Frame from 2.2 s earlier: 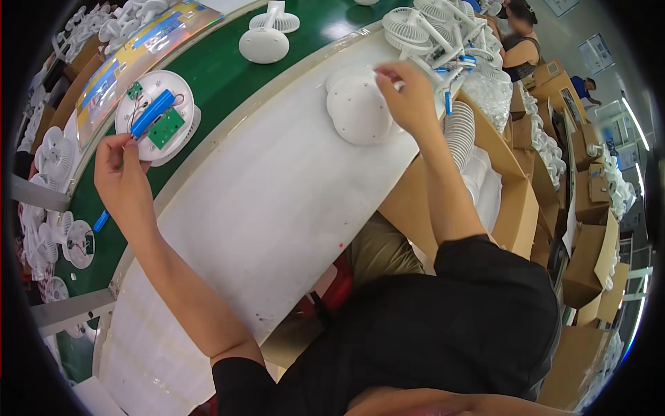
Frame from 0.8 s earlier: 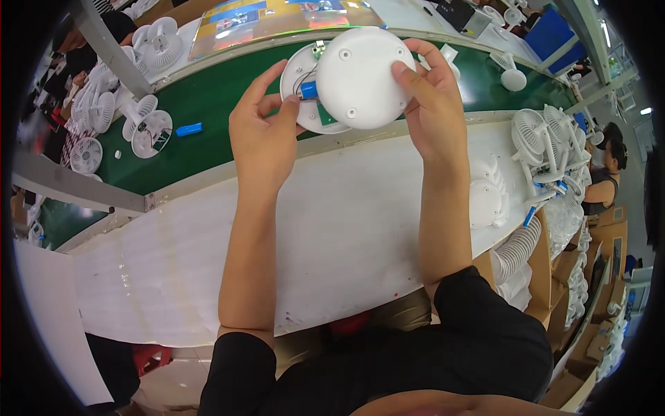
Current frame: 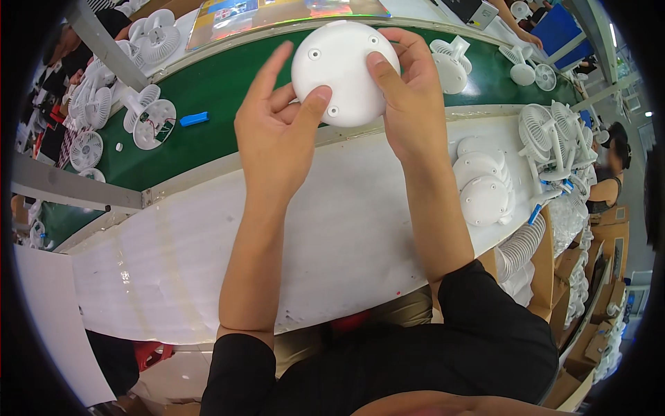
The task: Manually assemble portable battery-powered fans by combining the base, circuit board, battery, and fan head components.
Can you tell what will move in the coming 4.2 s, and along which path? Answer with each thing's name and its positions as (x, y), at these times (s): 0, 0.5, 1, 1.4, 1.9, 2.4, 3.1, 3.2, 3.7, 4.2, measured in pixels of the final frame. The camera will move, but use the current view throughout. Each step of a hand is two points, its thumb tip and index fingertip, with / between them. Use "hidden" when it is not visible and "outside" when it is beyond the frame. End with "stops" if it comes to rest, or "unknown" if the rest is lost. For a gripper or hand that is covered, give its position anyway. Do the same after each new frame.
white portable fan: (341, 77) (360, 56) (385, 77) (236, 151) (282, 188) (273, 197) (303, 181) (310, 193) stops
round white base cover: (345, 74) (413, 110) (426, 124) (226, 185) (251, 211) hidden hidden hidden (277, 256) hidden
left hand: (321, 97)/(294, 60) (342, 158)/(289, 67) (355, 147)/(335, 92) (132, 128)/(178, 135) (132, 158)/(197, 143) (126, 146)/(195, 123) (148, 173)/(251, 148) (131, 185)/(245, 142) (108, 184)/(216, 155) (110, 208)/(215, 197)
right hand: (368, 60)/(382, 32) (410, 153)/(475, 53) (391, 160)/(418, 76) (264, 218)/(244, 121) (276, 190)/(237, 122) (256, 208)/(220, 121) (267, 216)/(234, 122) (265, 220)/(223, 114) (275, 237)/(231, 121) (265, 254)/(238, 105)

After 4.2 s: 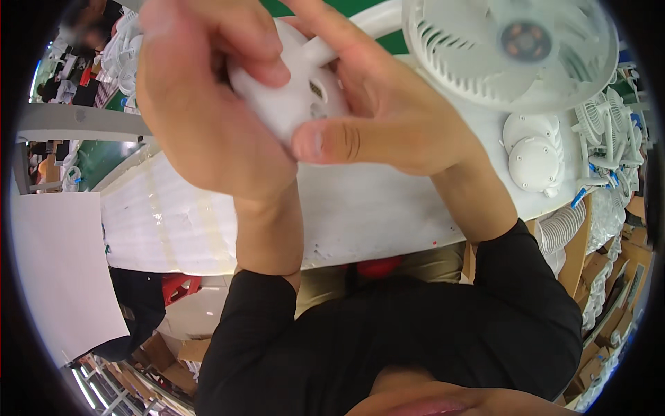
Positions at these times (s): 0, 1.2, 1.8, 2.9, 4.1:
white portable fan: (338, 47) (349, 10) (444, 3) (440, 10) (440, 10)
white portable fan: (198, 17) (198, 17) (262, 19) (366, 44) (320, 22)
left hand: (131, 68)/(240, 58) (218, 13)/(283, 26) (260, 43)/(256, 34) (343, 5)/(339, 0) (284, 23)/(285, 16)
right hand: (290, 144)/(280, 10) (300, 114)/outside (442, 18)/outside outside (369, 12)/(363, 13)

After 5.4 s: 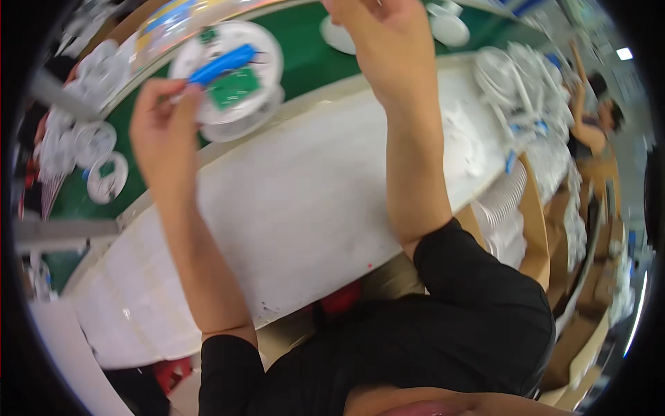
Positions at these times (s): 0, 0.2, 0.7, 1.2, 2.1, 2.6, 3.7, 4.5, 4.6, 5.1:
white portable fan: (231, 78) (205, 73) (220, 57) (269, 59) (277, 70) (276, 57) (224, 108) (259, 141) (268, 139) (240, 131)
round white base cover: (457, 154) (457, 154) (422, 137) (339, 44) (278, 67) (299, 105) (222, 155) (194, 214) (209, 222) (214, 188)
left hand: (193, 87)/(185, 87) (173, 87)/(170, 76) (182, 63)/(181, 45) (248, 64)/(239, 33) (259, 93)/(229, 53) (269, 152)/(200, 87) (122, 130)/(162, 116) (184, 114)/(135, 98) (171, 104)/(148, 83) (106, 145)/(116, 102)
right hand: (328, 1)/outside (486, 28)/(473, 16) (430, 138)/(439, 110) (363, 32)/(364, 4) (300, 44)/(301, 13) (325, 127)/(358, 24) (232, 192)/(200, 119) (256, 221)/(129, 191) (237, 212)/(137, 164) (215, 194)/(144, 129)

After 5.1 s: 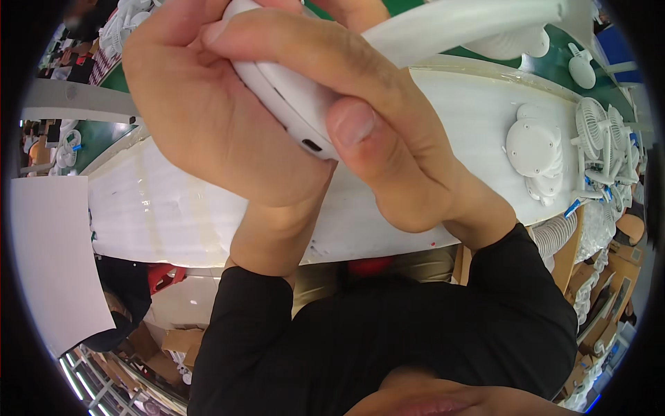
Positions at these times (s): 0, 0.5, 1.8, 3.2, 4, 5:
white portable fan: (338, 62) (349, 47) (338, 62) (342, 63) (421, 6) (424, 239)
round white base cover: (279, 109) (267, 82) (280, 84) (247, 118) (251, 65) (334, 190)
left hand: (184, 27)/outside (192, 1)/outside (162, 18)/outside (109, 30)/(237, 29) outside (322, 170)/(350, 180)
right hand: (289, 112)/(234, 23) (327, 100)/(242, 39) (310, 100)/(274, 27) (280, 144)/(248, 24) (270, 98)/(288, 4) (363, 213)/(355, 185)

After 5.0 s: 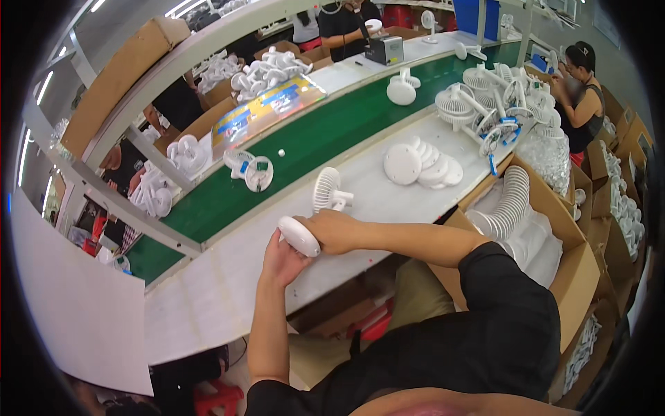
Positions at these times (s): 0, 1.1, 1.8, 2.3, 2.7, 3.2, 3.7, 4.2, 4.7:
white portable fan: (317, 211) (250, 281) (301, 230) (323, 239) (369, 136) (382, 135) (382, 165) stops
round white base cover: (296, 238) (269, 253) (247, 257) (247, 257) (247, 257) (247, 257) (284, 249) (309, 261) (309, 261)
white portable fan: (250, 170) (250, 170) (250, 170) (250, 170) (250, 170) (250, 170) (274, 155) (279, 170) (260, 183)
left hand: (283, 226)/(302, 230) (258, 265)/(256, 264) (237, 270)/(232, 263) (234, 269)/(232, 264) (226, 245)/(225, 242) (237, 251)/(234, 247) (277, 266)/(274, 256) (273, 207)/(273, 198) (250, 190)/(249, 183)
right hand: (315, 242)/(300, 225) (308, 219)/(302, 210) (266, 247)/(268, 235) (320, 197)/(318, 184) (406, 116)/(394, 108) (397, 132)/(402, 127) (294, 153)/(286, 138) (294, 172)/(289, 163) (270, 176)/(267, 172)

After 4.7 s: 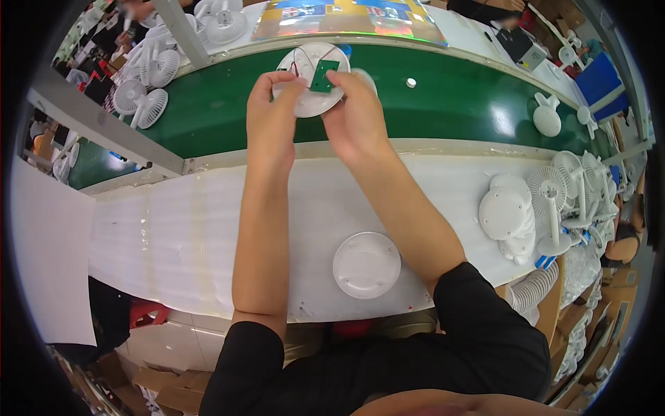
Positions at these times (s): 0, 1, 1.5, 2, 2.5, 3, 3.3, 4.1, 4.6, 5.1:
round white base cover: (367, 265) (367, 265) (367, 265) (367, 265) (367, 265) (367, 265) (367, 265) (367, 265) (367, 265) (328, 186)
white portable fan: (315, 79) (329, 107) (325, 107) (309, 100) (335, 103) (324, 87) (337, 87) (350, 96) (325, 77) (284, 61)
left hand: (295, 82)/(296, 72) (328, 94)/(333, 90) (324, 93)/(323, 82) (286, 74)/(289, 60) (314, 84)/(314, 70) (294, 74)/(290, 68) (312, 79)/(307, 74) (351, 86)/(342, 85) (320, 58)/(311, 54) (249, 43)/(244, 40)
right hand: (336, 76)/(330, 68) (339, 68)/(332, 63) (351, 55)/(348, 52) (311, 70)/(304, 63) (340, 74)/(333, 59) (407, 54)/(397, 42) (397, 115)/(381, 130) (394, 85)/(393, 75) (415, 136)/(412, 115) (351, 180)/(356, 156)

